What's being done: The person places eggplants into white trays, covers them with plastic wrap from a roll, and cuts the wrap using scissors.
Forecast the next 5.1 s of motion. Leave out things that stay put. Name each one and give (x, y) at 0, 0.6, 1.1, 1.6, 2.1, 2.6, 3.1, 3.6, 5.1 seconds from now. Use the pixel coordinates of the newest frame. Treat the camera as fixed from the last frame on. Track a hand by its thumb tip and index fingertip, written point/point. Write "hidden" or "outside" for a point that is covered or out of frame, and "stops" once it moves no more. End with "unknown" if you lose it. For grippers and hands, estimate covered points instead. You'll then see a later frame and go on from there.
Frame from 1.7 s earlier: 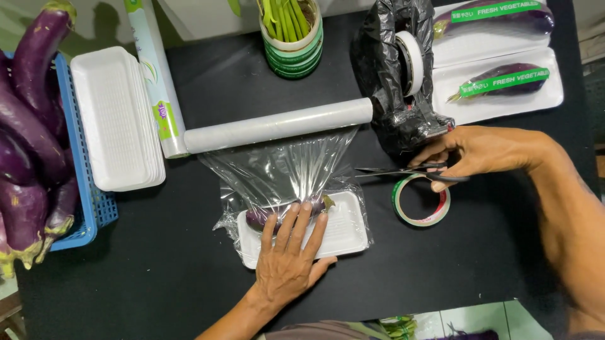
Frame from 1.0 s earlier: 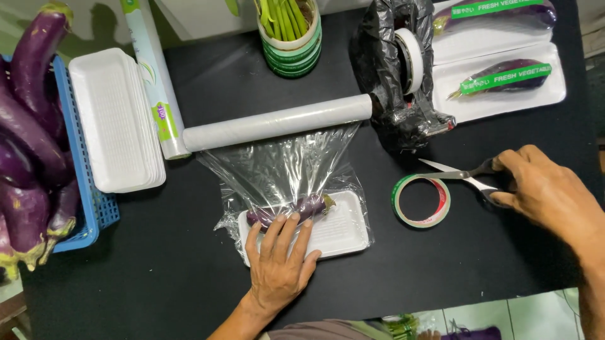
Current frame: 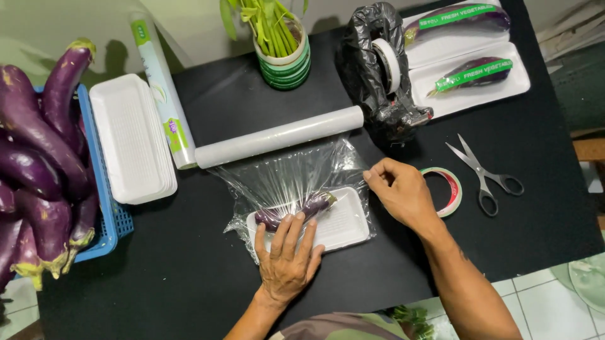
black-handled scissors: (480, 171) (480, 171) (480, 171) (480, 171) (481, 174) (479, 175) (482, 173) (467, 184) (407, 166)
white roll of plastic wrap: (279, 137) (279, 137) (273, 114) (272, 114) (279, 147) (273, 117) (276, 124) (284, 158) (280, 137)
left hand: (322, 243)/(314, 221) (325, 241)/(316, 219) (325, 244)/(318, 214) (324, 243)/(313, 217) (306, 197)/(298, 174) (294, 127)/(289, 99) (318, 179)/(313, 145) (318, 188)/(308, 150) (340, 223)/(332, 193)
right hand: (364, 173)/(370, 185) (328, 155)/(331, 141) (274, 100)/(294, 43) (281, 85)/(299, 33) (493, 191)/(503, 175) (481, 212)/(494, 189) (495, 206)/(506, 173) (488, 214)/(470, 182) (424, 183)/(402, 167)

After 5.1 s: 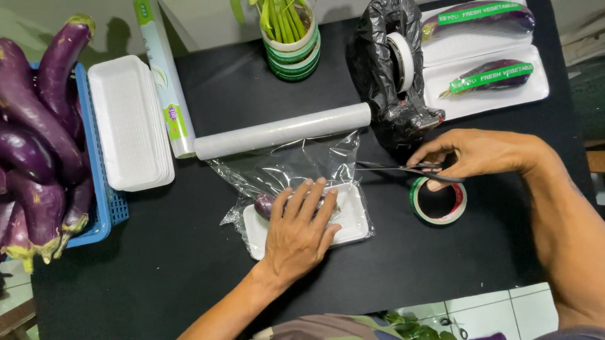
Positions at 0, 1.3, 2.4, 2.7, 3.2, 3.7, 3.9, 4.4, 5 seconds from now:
black-handled scissors: (412, 169) (469, 167) (469, 167) (469, 167) (469, 167) (482, 177) (483, 193) (406, 201) (381, 211)
white roll of plastic wrap: (283, 131) (278, 117) (294, 141) (294, 155) stops
white foam tray: (306, 221) (311, 226) (324, 266) (327, 262) (327, 265) (325, 267) stops
small purple eggplant: (293, 205) (302, 209) (314, 249) (307, 247) (313, 255) (311, 256) stops
green tape roll with red core: (439, 199) (439, 199) (439, 199) (439, 199) (450, 232) stops
left hand: (340, 224)/(334, 193) (300, 125)/(286, 96) (319, 145)/(297, 125) (372, 303)/(379, 255) (359, 301)/(373, 259) (359, 297)/(371, 259) (358, 295)/(368, 259) stops
right hand: (429, 188)/(407, 169) (363, 235)/(369, 244) (376, 268)/(404, 275) (377, 267)/(403, 275) (437, 261)/(444, 246) (507, 202)/(496, 172) (516, 223)/(483, 195) (429, 219)/(406, 206) (404, 230)/(384, 218)

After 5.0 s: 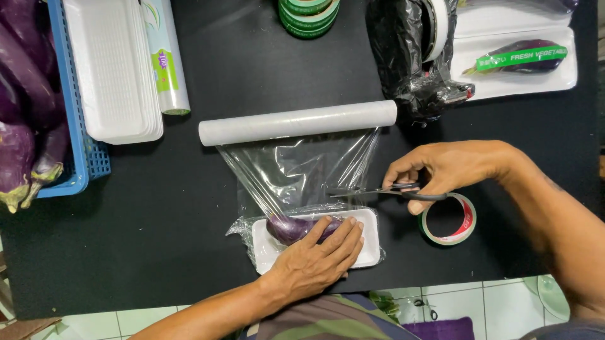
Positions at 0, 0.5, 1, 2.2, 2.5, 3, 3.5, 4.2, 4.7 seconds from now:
black-handled scissors: (386, 192) (384, 194) (355, 202) (314, 208) (323, 208) (295, 210) (281, 212) (244, 216) (220, 218)
left hand: (350, 271)/(362, 239) (346, 262)/(361, 242) (344, 261)/(360, 241) (344, 266)/(358, 248) (250, 213)/(220, 185) (223, 226)/(214, 211) (220, 228)/(211, 214) (221, 229)/(202, 211) (222, 229)/(181, 212)
right hand: (408, 214)/(387, 199) (406, 216)/(386, 202) (380, 226)/(361, 209) (339, 225)/(331, 218) (346, 225)/(332, 217) (321, 230)/(309, 218) (303, 234)/(299, 223) (271, 239)/(272, 223) (247, 240)/(249, 220)

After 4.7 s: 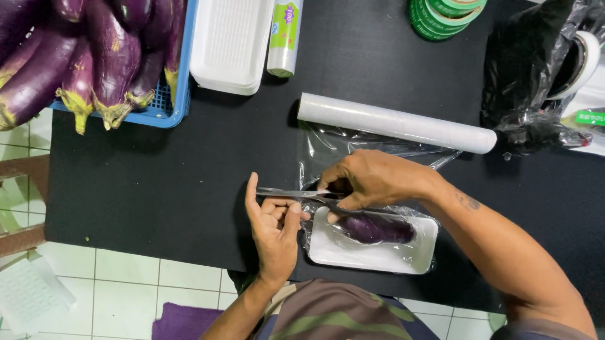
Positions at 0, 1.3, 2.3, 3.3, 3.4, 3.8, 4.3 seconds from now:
black-handled scissors: (312, 195) outside stops
white roll of plastic wrap: (397, 124) (394, 74) (399, 77) (403, 88) (403, 86) (419, 81) (432, 87)
left hand: (295, 205)/(254, 177) (344, 84)/(358, 53) (334, 112)/(357, 75) (336, 152)/(336, 118) (330, 140)/(330, 119) (316, 100)/(318, 104) (330, 46)/(327, 45)
right hand: (328, 223)/(324, 204) (412, 162)/(426, 154) (447, 177)/(442, 178) (480, 167)/(479, 174) (483, 160)/(482, 171) (504, 142)/(502, 149) (521, 115)/(539, 107)

